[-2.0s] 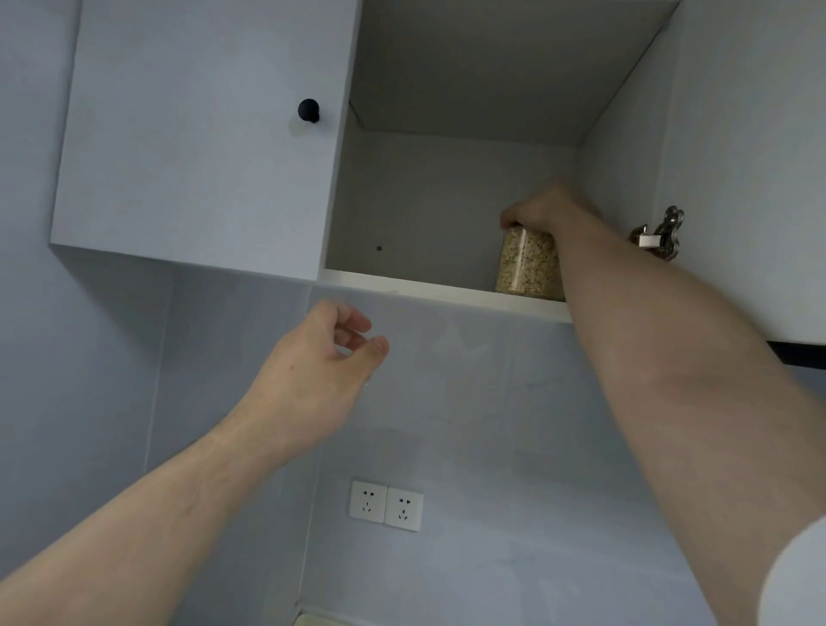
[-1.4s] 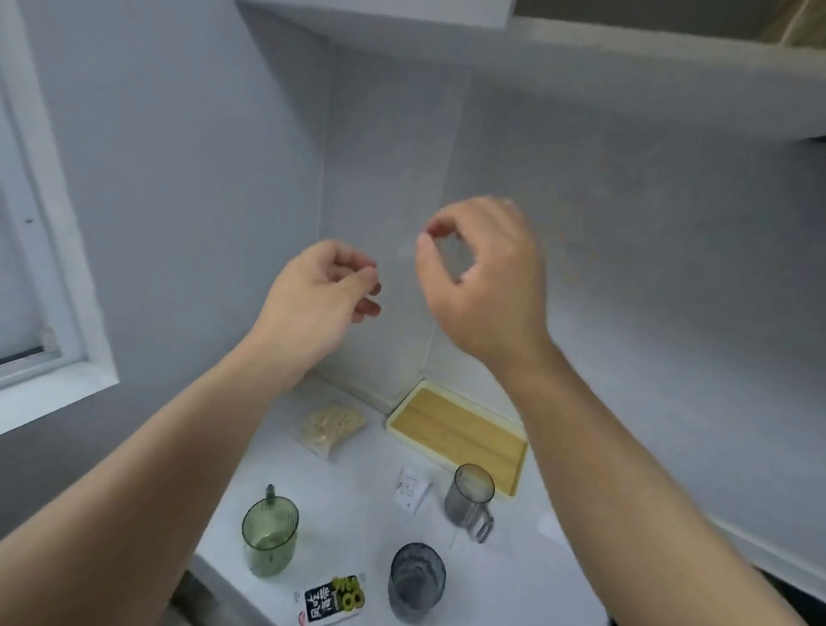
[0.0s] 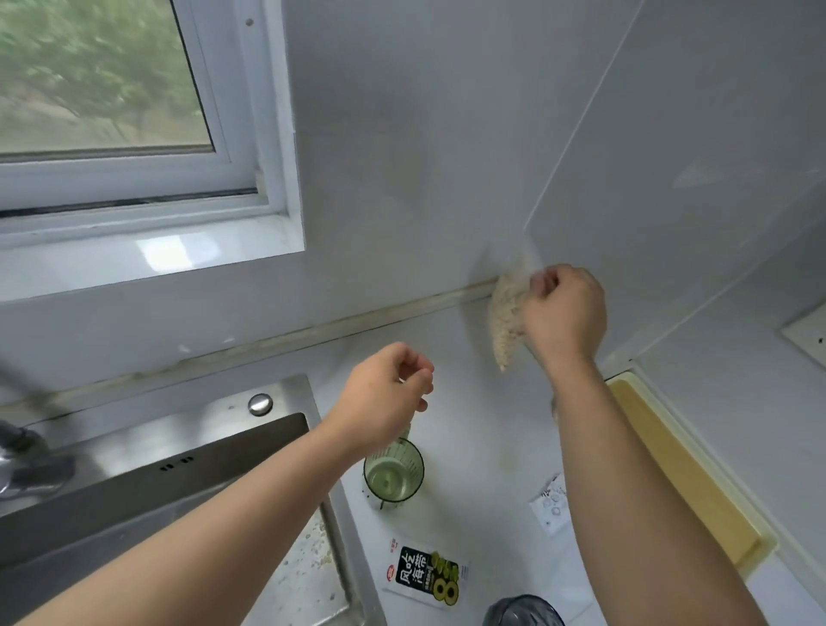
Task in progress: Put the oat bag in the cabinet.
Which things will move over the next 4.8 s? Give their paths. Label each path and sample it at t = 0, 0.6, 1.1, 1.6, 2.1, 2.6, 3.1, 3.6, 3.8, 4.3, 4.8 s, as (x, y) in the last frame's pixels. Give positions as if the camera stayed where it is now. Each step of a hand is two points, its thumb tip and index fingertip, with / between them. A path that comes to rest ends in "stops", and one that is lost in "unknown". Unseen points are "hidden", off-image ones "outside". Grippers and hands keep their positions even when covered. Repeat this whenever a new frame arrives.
zip bag of oats: (507, 319) outside outside outside outside hidden hidden hidden hidden hidden hidden
left hand: (422, 369)/(429, 372) outside outside outside outside unknown
right hand: (543, 278)/(541, 283) outside outside outside outside unknown

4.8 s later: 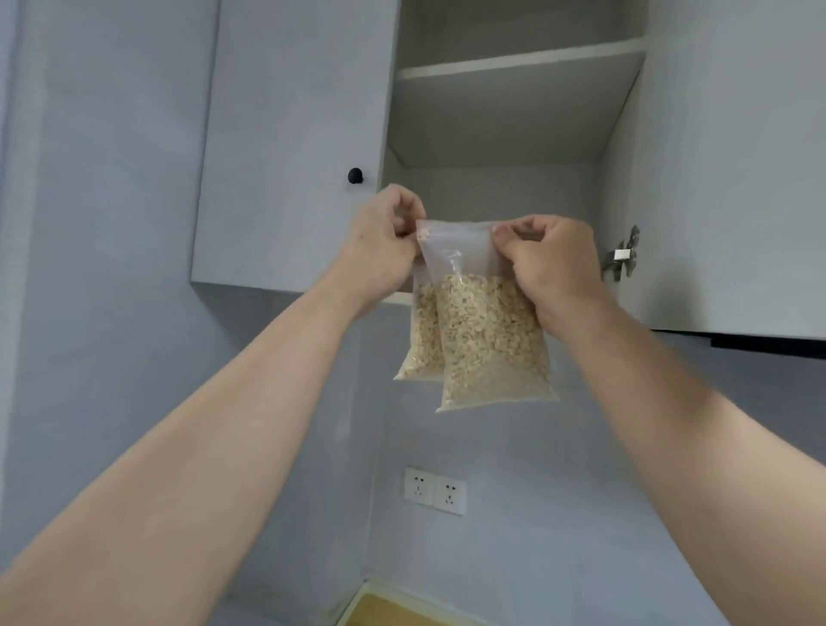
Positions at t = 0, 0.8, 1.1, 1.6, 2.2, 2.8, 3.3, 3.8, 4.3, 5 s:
clear oat can with dark lid: (542, 275) (542, 275) (542, 275) (542, 275) (542, 275) (538, 269) (543, 267) (531, 269) (570, 260) hidden
zip bag of oats: (488, 320) (483, 236) (475, 256) (474, 257) (481, 258) (491, 257) (509, 261) (507, 269) (507, 269) hidden
zip bag of oats: (422, 325) (445, 253) hidden hidden hidden (467, 249) (485, 258) (481, 269) (481, 269) hidden
white cabinet door with black knob: (736, 168) (736, 168) (736, 168) (736, 168) (736, 168) (736, 168) (736, 168) (736, 168) (736, 168) outside
left hand: (415, 247)/(426, 228) (462, 182)/(455, 189) (461, 210)/(459, 219) (473, 218)/(468, 222) (492, 279)/(479, 273) (500, 273)/(456, 248) (522, 287)/(482, 274) (480, 265)/(474, 249) (495, 152)/(512, 152) outside
right hand: (491, 223)/(494, 235) (497, 183)/(499, 198) (492, 209)/(505, 217) (489, 216)/(502, 218) (513, 214)/(512, 216) (537, 244)/(557, 216) (540, 260)/(564, 219) (547, 243)/(548, 217) (555, 280)/(545, 268) outside/(759, 282)

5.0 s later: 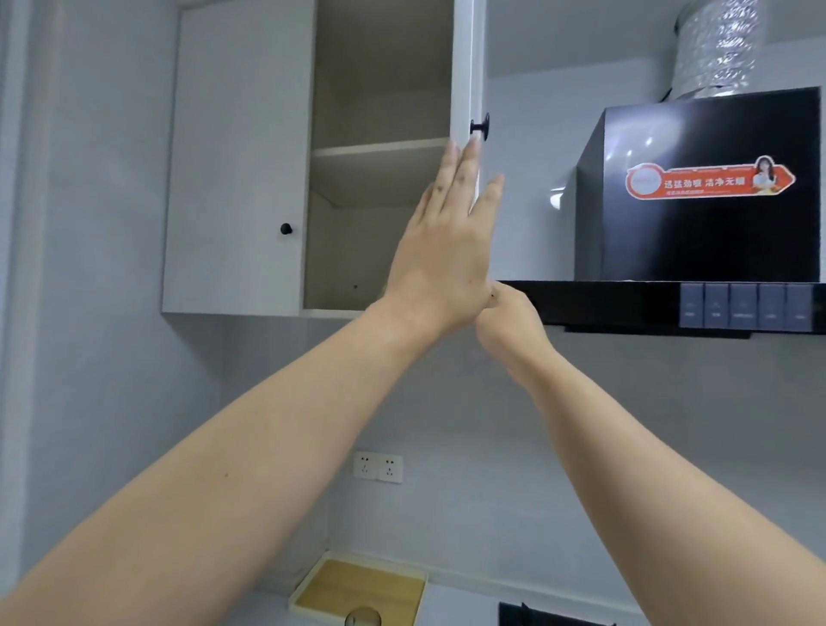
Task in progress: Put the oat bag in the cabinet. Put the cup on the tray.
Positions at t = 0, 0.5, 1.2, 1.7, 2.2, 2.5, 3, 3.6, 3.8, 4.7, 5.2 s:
white cabinet door with black knob: (470, 97) (407, 173) (373, 208) (385, 228) (393, 252) (393, 285) hidden hidden hidden hidden hidden
tall gray mug with handle: (363, 617) (363, 617) (363, 617) (363, 617) (363, 617) (363, 617) (363, 617) outside outside (412, 571) (410, 569)
short gray glass tumbler: hidden hidden hidden hidden hidden outside outside outside outside outside (355, 557)
left hand: (468, 257)/(491, 167) (353, 264)/(372, 189) (362, 322)/(356, 265) (356, 319)/(355, 277) (364, 333)/(362, 284) (368, 337)/(363, 287) (343, 545)/(346, 526) outside outside outside/(334, 615) (366, 572)/(350, 547)
right hand: (485, 318)/(469, 295) (461, 323)/(446, 296) (411, 324)/(418, 284) (421, 321)/(416, 298) (425, 319)/(417, 297) (426, 322)/(418, 296) (377, 530)/(373, 523) outside outside (412, 576)/(414, 590) (411, 583)/(420, 584)

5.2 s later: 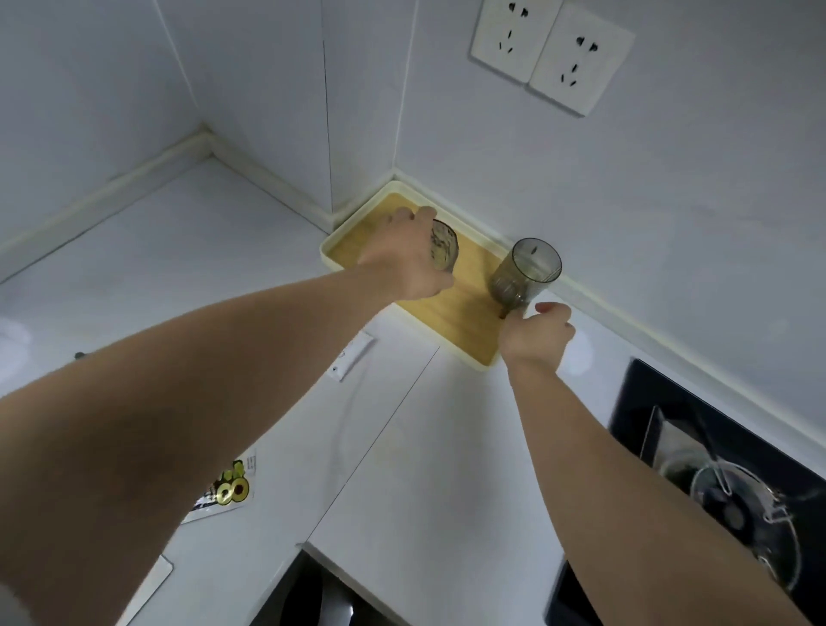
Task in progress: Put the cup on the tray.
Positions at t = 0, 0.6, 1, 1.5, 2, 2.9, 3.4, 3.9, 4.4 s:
tall gray mug with handle: (525, 272) (527, 272) (527, 272) (527, 272) (527, 272) (526, 272) (508, 300) (508, 303) (496, 318)
short gray glass tumbler: (436, 248) (405, 224) (387, 226) (381, 232) stops
green ribbed mug: (44, 433) (44, 433) (44, 433) (44, 433) (64, 421) (464, 269) (458, 289) (462, 290) (430, 303)
left hand: (452, 277)/(431, 214) (420, 246)/(389, 204) (403, 249)/(367, 188) (47, 335)/(46, 313) (132, 439)/(44, 365) (438, 282)/(469, 244) (434, 301)/(470, 257) (441, 292)/(476, 251) (162, 463)/(169, 414)
right hand: (524, 310)/(538, 312) (499, 317)/(499, 312) (474, 319)/(471, 309) (285, 343)/(274, 338) (179, 392)/(169, 358) (518, 288)/(515, 313) (510, 332)/(502, 347) (496, 337)/(505, 327) (199, 369)/(201, 378)

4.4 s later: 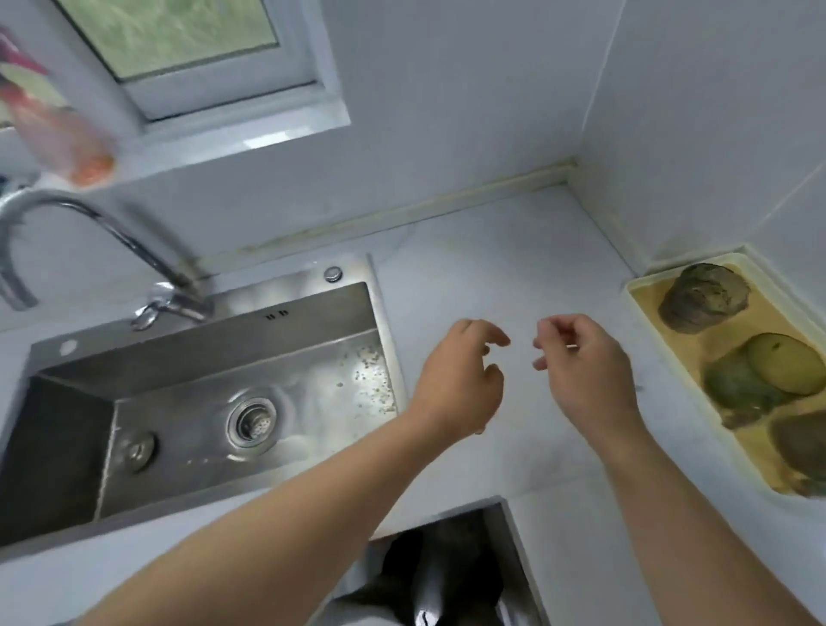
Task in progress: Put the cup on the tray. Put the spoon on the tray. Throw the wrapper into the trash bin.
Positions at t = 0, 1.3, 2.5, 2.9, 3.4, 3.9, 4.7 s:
metal spoon: hidden outside outside (93, 368) (634, 394) (717, 323) hidden
left hand: (486, 365)/(506, 339) outside outside (17, 329)/(29, 330) (415, 381)/(424, 395) (438, 367)/(449, 383) (422, 377)/(429, 389)
right hand: (546, 320)/(541, 326) outside outside (119, 405)/(93, 421) (601, 443)/(595, 423) (730, 347)/(708, 321) (676, 345)/(658, 354)

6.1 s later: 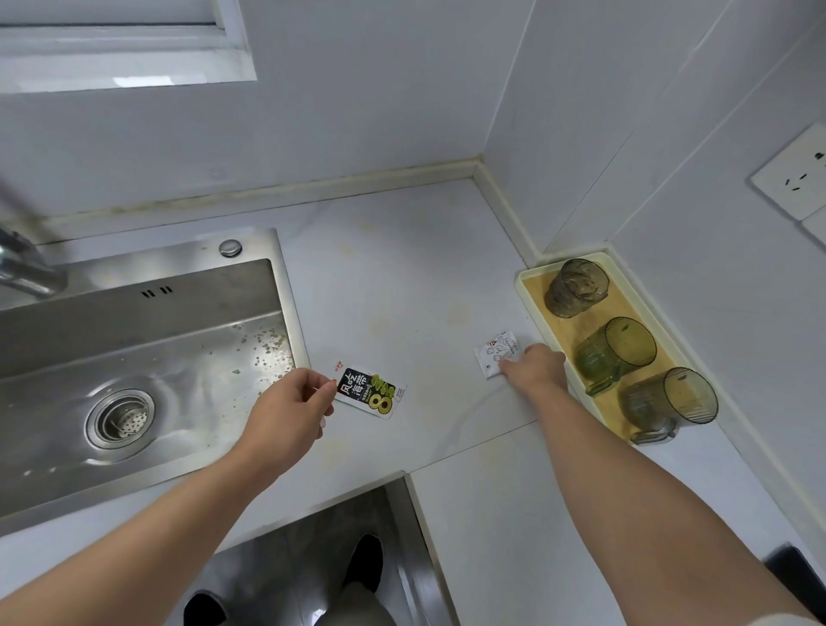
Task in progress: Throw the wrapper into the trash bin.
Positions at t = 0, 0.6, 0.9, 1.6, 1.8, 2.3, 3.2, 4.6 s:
small white printed sachet: (497, 354) (499, 353) (494, 349) (455, 350) (457, 353) (440, 349) (17, 410) outside
black and green snack wrapper: (366, 388) (366, 388) (366, 388) (377, 393) (382, 394) (374, 394) outside outside
left hand: (330, 380)/(334, 393) (328, 389)/(330, 401) (330, 393)/(325, 396) (370, 397)/(381, 361) (372, 399)/(381, 366) (363, 377)/(364, 373) outside outside
right hand: (502, 361)/(528, 358) (501, 364)/(526, 350) (503, 352)/(520, 348) (466, 357)/(478, 347) (466, 360)/(479, 352) (448, 361)/(459, 356) (41, 420)/(50, 418) outside

